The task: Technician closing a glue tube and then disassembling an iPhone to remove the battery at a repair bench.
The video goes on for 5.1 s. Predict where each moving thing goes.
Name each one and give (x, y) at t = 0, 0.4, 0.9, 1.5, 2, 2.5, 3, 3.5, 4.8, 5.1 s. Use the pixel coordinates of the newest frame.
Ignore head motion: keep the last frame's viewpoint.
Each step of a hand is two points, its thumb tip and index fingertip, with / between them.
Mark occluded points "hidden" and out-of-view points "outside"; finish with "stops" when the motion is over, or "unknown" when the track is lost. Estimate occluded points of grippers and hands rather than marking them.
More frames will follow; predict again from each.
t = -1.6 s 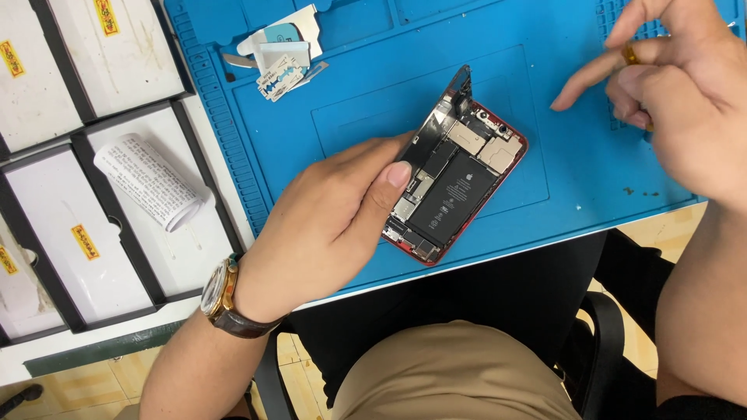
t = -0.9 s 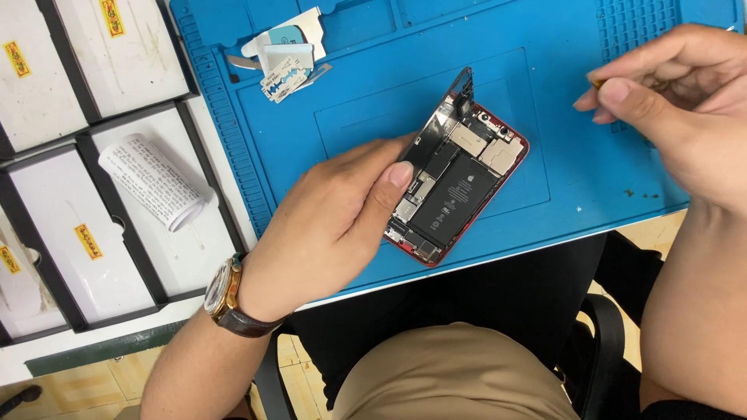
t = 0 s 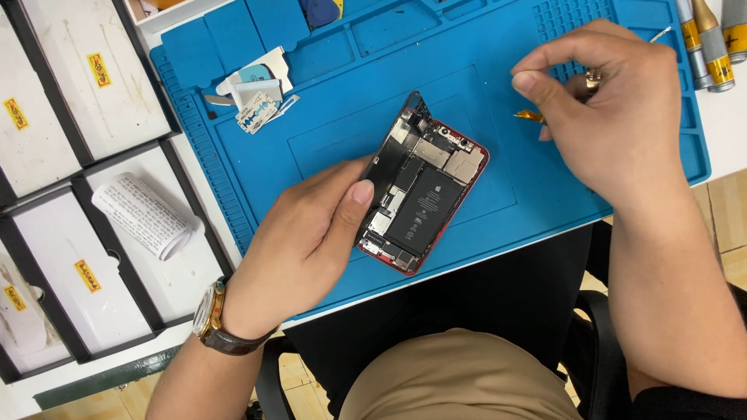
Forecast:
opened red iPhone: (420, 189) (421, 189) (428, 188) (431, 186) (425, 204) (415, 209) (384, 210) (373, 203) (391, 203) (415, 192)
gray and yellow precision screwdriver: (551, 119) (523, 112) (539, 108) (642, 151) (675, 184) (481, 299) (451, 206) (444, 213) (448, 206) (583, 174)
left hand: (367, 189)/(393, 183) (369, 191)/(396, 176) (372, 189)/(390, 196) (378, 187)/(401, 187) (376, 201)/(402, 190) (361, 205)/(401, 178) (340, 198)/(381, 204) (329, 199)/(375, 204) (343, 201)/(389, 196) (363, 191)/(386, 208)
right hand: (516, 71)/(522, 72) (502, 68)/(499, 61) (519, 59)/(517, 51) (712, 93)/(586, 140) (726, 173)/(636, 196) (482, 306)/(478, 284) (443, 216)/(456, 190) (417, 219)/(445, 197) (482, 215)/(465, 198) (564, 170)/(581, 153)

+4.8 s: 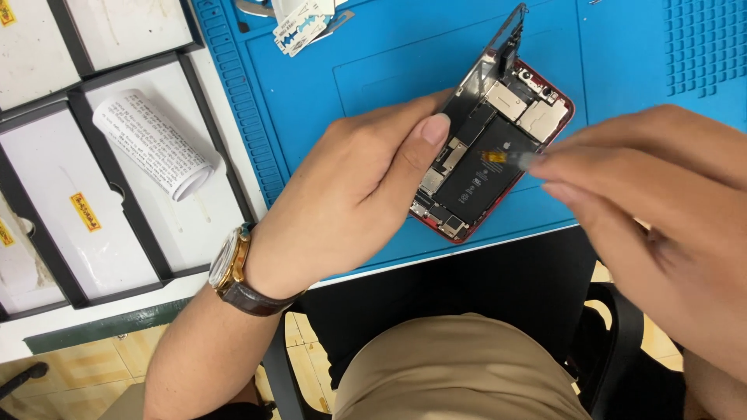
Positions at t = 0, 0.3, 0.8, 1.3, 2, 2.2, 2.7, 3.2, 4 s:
opened red iPhone: (488, 140) (512, 132) (526, 122) (525, 127) (517, 144) (515, 143) (514, 144) (503, 136) (500, 130)
gray and yellow precision screwdriver: (528, 161) (693, 137) (649, 83) (642, 80) (571, 226) (541, 231) (546, 224) (503, 194) (519, 171)
left hand: (440, 125)/(471, 137) (454, 121)/(461, 153) (466, 111)/(462, 151) (467, 110)/(476, 131) (468, 123)/(485, 135) (464, 123)/(487, 128) (465, 125)/(479, 140) (451, 118)/(482, 114) (451, 115)/(482, 119)
right hand: (572, 174)/(552, 152) (668, 131)/(697, 110) (648, 74)/(619, 15) (655, 99)/(637, 16) (518, 205)/(532, 189) (491, 211)/(501, 202) (502, 201)/(503, 187) (458, 167)/(474, 139) (480, 163)/(483, 155)

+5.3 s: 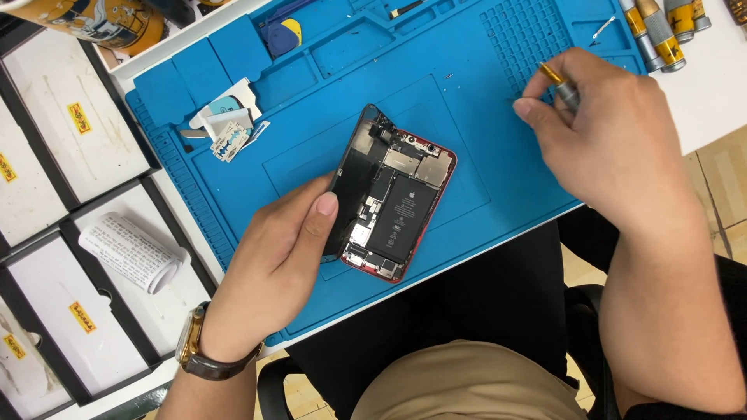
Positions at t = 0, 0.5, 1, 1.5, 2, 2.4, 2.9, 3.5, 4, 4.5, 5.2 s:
opened red iPhone: (389, 198) (385, 200) (367, 208) (336, 208) (359, 209) (362, 208) (356, 205) (338, 205) (346, 206) stops
gray and yellow precision screwdriver: (565, 90) (527, 68) (488, 228) (416, 261) (386, 249) (380, 239) (411, 230) (412, 220) (390, 227) (384, 225) (410, 233)
left hand: (333, 198)/(366, 201) (327, 203)/(361, 204) (312, 210)/(359, 195) (291, 212)/(341, 211) (306, 207)/(355, 196) (310, 204)/(353, 205) (305, 204)/(351, 202) (288, 206)/(343, 200) (295, 199)/(339, 212) (303, 198)/(320, 233) (301, 197)/(322, 229)
right hand: (525, 103)/(532, 104) (495, 71)/(491, 75) (441, 208)/(439, 201) (425, 215)/(378, 224) (413, 216)/(383, 220) (406, 213)/(378, 213) (419, 206)/(396, 209) (412, 210)/(379, 208) (413, 208)/(376, 219) (408, 202)/(373, 211) (430, 205)/(374, 226)

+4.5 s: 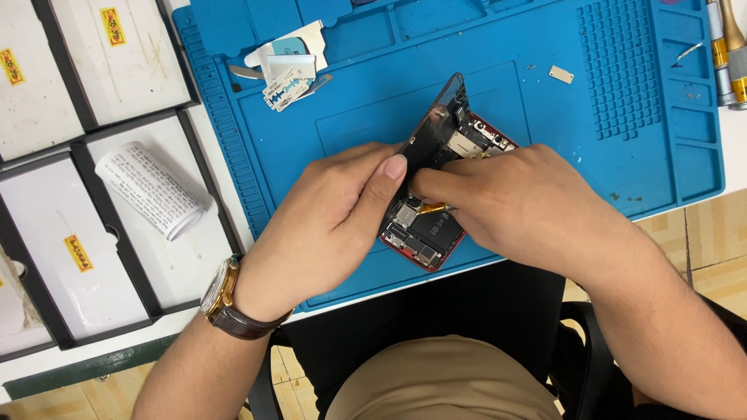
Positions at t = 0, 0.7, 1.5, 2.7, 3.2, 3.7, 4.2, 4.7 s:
opened red iPhone: (446, 181) (443, 178) (442, 178) (440, 176) (439, 174) (472, 167) (468, 164) (467, 177)
gray and yellow precision screwdriver: (439, 208) (466, 221) (448, 214) (441, 212) (477, 215) (517, 219) (561, 223) (558, 224)
left hand: (403, 161)/(394, 203) (401, 160)/(399, 199) (399, 160)/(402, 196) (397, 158)/(399, 196) (395, 157)/(418, 180) (413, 152)/(382, 197) (436, 176)/(443, 125) (430, 276)/(429, 139)
right hand: (469, 189)/(431, 192) (491, 196)/(429, 207) (472, 198)/(436, 203) (476, 197)/(438, 199) (608, 308)/(586, 289) outside (528, 204)/(500, 175) (526, 208)/(502, 181)

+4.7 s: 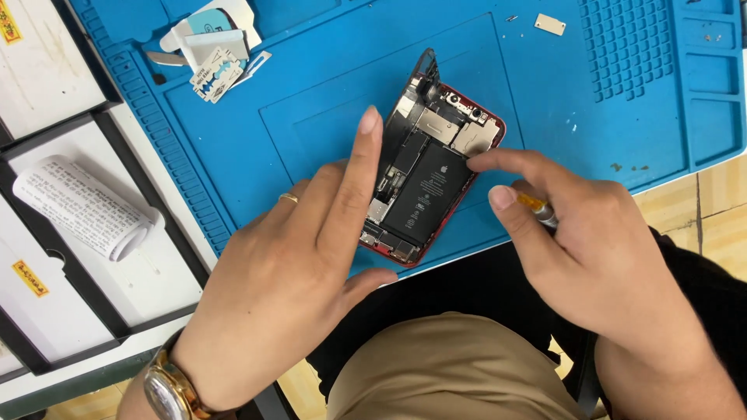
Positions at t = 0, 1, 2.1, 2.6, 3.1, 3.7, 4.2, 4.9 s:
gray and yellow precision screwdriver: (540, 211) (541, 178) (530, 178) (517, 179) (534, 170) (560, 176) (558, 186) (535, 187)
black iPhone battery: (430, 192) (433, 195) (434, 196) (434, 196) (436, 198) (438, 200) (440, 200) (439, 209)
left hand: (399, 278)/(372, 129) (406, 258)/(384, 127) (408, 258)/(389, 127) (410, 259)/(389, 130) (408, 254)/(389, 130) (406, 254)/(392, 132) (404, 253)/(395, 134) (400, 245)/(392, 132)
right hand: (502, 195)/(477, 163) (490, 167)/(484, 166) (491, 165)/(485, 164) (491, 169)/(491, 164) (497, 160)/(488, 172) (501, 163)/(493, 178) (501, 166)/(497, 167) (470, 197)/(477, 183)

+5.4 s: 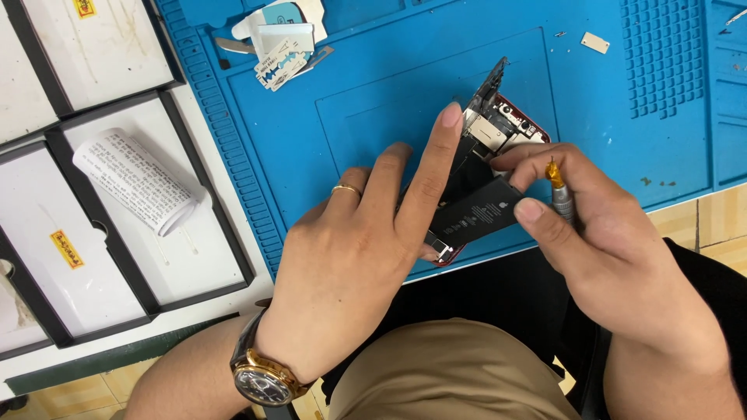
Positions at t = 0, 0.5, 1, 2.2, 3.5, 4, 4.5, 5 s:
opened red iPhone: (479, 170) (476, 172) (473, 166) (468, 171) (469, 171) (475, 176) (481, 189) (472, 195)
gray and yellow precision screwdriver: (560, 196) (575, 197) (592, 212) (623, 246) hidden hidden hidden outside
black iPhone battery: (476, 213) (486, 215) (492, 237) (512, 269) (636, 344) (705, 233) outside outside
left hand: (433, 240)/(452, 121) (423, 207)/(451, 124) (402, 181)/(444, 124) (428, 195)/(444, 137) (424, 189)/(447, 135) (429, 267)/(440, 133) (456, 264)/(434, 135) (445, 274)/(421, 137)
right hand: (526, 199)/(514, 192) (513, 219)/(529, 192) (525, 245)/(531, 236) (557, 266)/(531, 250) (662, 209)/(652, 198) unknown

